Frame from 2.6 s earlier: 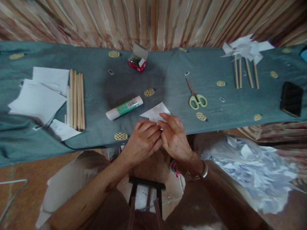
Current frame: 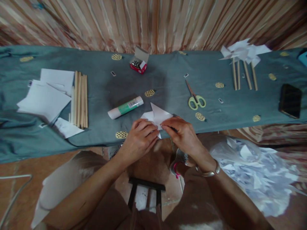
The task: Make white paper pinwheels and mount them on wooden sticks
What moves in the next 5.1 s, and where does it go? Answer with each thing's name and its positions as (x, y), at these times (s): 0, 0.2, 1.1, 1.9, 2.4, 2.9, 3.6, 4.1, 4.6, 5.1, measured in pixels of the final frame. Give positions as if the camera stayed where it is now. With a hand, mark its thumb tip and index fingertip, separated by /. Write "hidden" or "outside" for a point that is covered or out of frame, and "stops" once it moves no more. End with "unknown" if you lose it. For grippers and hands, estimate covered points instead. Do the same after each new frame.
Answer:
white paper pinwheel: (158, 118) (156, 118) (155, 118) (155, 116) (157, 117) (158, 117) (155, 119) (154, 118) (157, 118) (165, 116)
left hand: (157, 136)/(160, 133) (157, 137)/(160, 134) (159, 137)/(160, 134) (155, 131)/(164, 118) (154, 128)/(161, 114) (155, 125)/(157, 109) (146, 121)/(152, 109) (150, 126)/(151, 110) (149, 127)/(152, 112) (154, 116)/(157, 102)
right hand: (164, 126)/(159, 128) (162, 123)/(158, 124) (161, 122)/(160, 118) (163, 121)/(159, 118) (164, 126)/(156, 124) (165, 128)/(156, 123) (165, 128)/(156, 123) (169, 125)/(159, 113) (178, 125)/(166, 114) (186, 127)/(175, 119)

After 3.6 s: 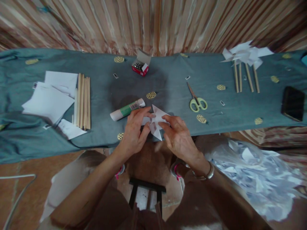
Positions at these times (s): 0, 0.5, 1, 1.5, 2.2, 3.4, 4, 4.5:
white paper pinwheel: (156, 121) (156, 120) (159, 120) (166, 118) (162, 116) (168, 117) (168, 128) (169, 124)
left hand: (148, 123)/(154, 111) (152, 128)/(152, 112) (150, 129)/(154, 114) (155, 118)/(159, 104) (151, 118)/(156, 108) (160, 129)/(162, 116) (156, 128)/(161, 122) (165, 135)/(168, 133)
right hand: (166, 130)/(158, 125) (171, 127)/(161, 115) (179, 127)/(168, 116) (187, 130)/(177, 122) (170, 127)/(161, 122) (182, 118)/(175, 105) (181, 137)/(175, 132) (174, 137)/(171, 139)

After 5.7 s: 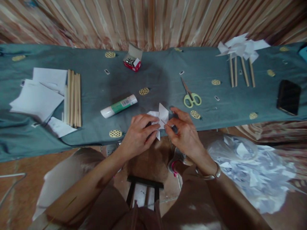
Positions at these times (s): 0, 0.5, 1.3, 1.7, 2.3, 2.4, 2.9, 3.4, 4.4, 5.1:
white paper pinwheel: (161, 119) (161, 118) (161, 117) (161, 117) (160, 116) (161, 116) (158, 118) (158, 120) (154, 120) (152, 118)
left hand: (156, 132)/(161, 128) (158, 136)/(162, 134) (158, 137)/(166, 126) (157, 137)/(167, 125) (158, 136)/(164, 128) (158, 135)/(164, 128) (152, 136)/(160, 127) (151, 138)/(157, 124) (146, 116)/(147, 115) (151, 123)/(140, 103)
right hand: (167, 126)/(166, 128) (167, 126)/(166, 128) (166, 125)/(166, 128) (166, 124)/(166, 128) (168, 126)/(158, 120) (166, 126)/(157, 121) (165, 128)/(156, 123) (166, 131)/(156, 122) (158, 133)/(149, 120) (157, 136)/(155, 116)

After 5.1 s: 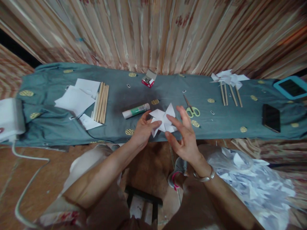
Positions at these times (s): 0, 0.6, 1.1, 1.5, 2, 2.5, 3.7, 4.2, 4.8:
white paper pinwheel: (163, 120) (159, 114) (157, 112) (154, 110) (152, 110) (141, 102) (131, 96) stops
left hand: (164, 122)/(154, 109) (159, 117)/(147, 100) (157, 114)/(145, 98) (154, 113)/(143, 98) (152, 111)/(143, 98) (140, 103)/(133, 94) (127, 96)/(123, 90) stops
right hand: (168, 132)/(168, 116) (158, 117)/(166, 104) (155, 114)/(162, 104) (152, 113)/(160, 104) (149, 112)/(156, 103) (152, 94)/(152, 97) unknown

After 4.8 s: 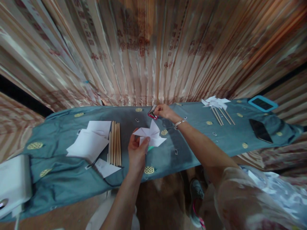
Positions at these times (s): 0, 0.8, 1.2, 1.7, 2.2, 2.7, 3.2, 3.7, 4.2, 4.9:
white paper pinwheel: (151, 135) (150, 134) (153, 135) (172, 140) (178, 140) (178, 141) stops
small metal thumbtack: hidden (154, 112) (164, 118) (183, 148) (180, 145) stops
left hand: (151, 137)/(141, 128) (151, 137)/(141, 128) (153, 137)/(142, 129) (173, 143)/(160, 130) (182, 144)/(170, 132) (182, 146)/(171, 133) (182, 146)/(171, 134) (182, 146)/(171, 133) (182, 147)/(171, 134) (181, 147)/(173, 136)
right hand: (155, 114)/(154, 115) (155, 114)/(154, 114) (163, 119)/(163, 119) (185, 151)/(184, 150) (182, 147)/(181, 147) stops

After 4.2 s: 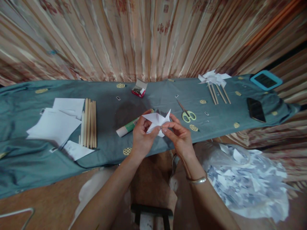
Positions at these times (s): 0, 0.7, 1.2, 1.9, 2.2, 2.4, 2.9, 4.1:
white paper pinwheel: (158, 121) (158, 122) (157, 122) (157, 123) (157, 124) (158, 125) (160, 131) (155, 121)
left hand: (162, 127)/(153, 113) (162, 127)/(155, 115) (162, 128)/(155, 115) (163, 129)/(156, 116) (160, 129)/(155, 118) (161, 131)/(156, 122) (161, 134)/(157, 123) (159, 123)/(157, 119)
right hand: (162, 129)/(162, 129) (162, 129)/(163, 129) (162, 129)/(163, 129) (162, 129)/(162, 129) (161, 129)/(166, 122) (162, 130)/(169, 115) (161, 133)/(167, 119) (160, 125)/(158, 124)

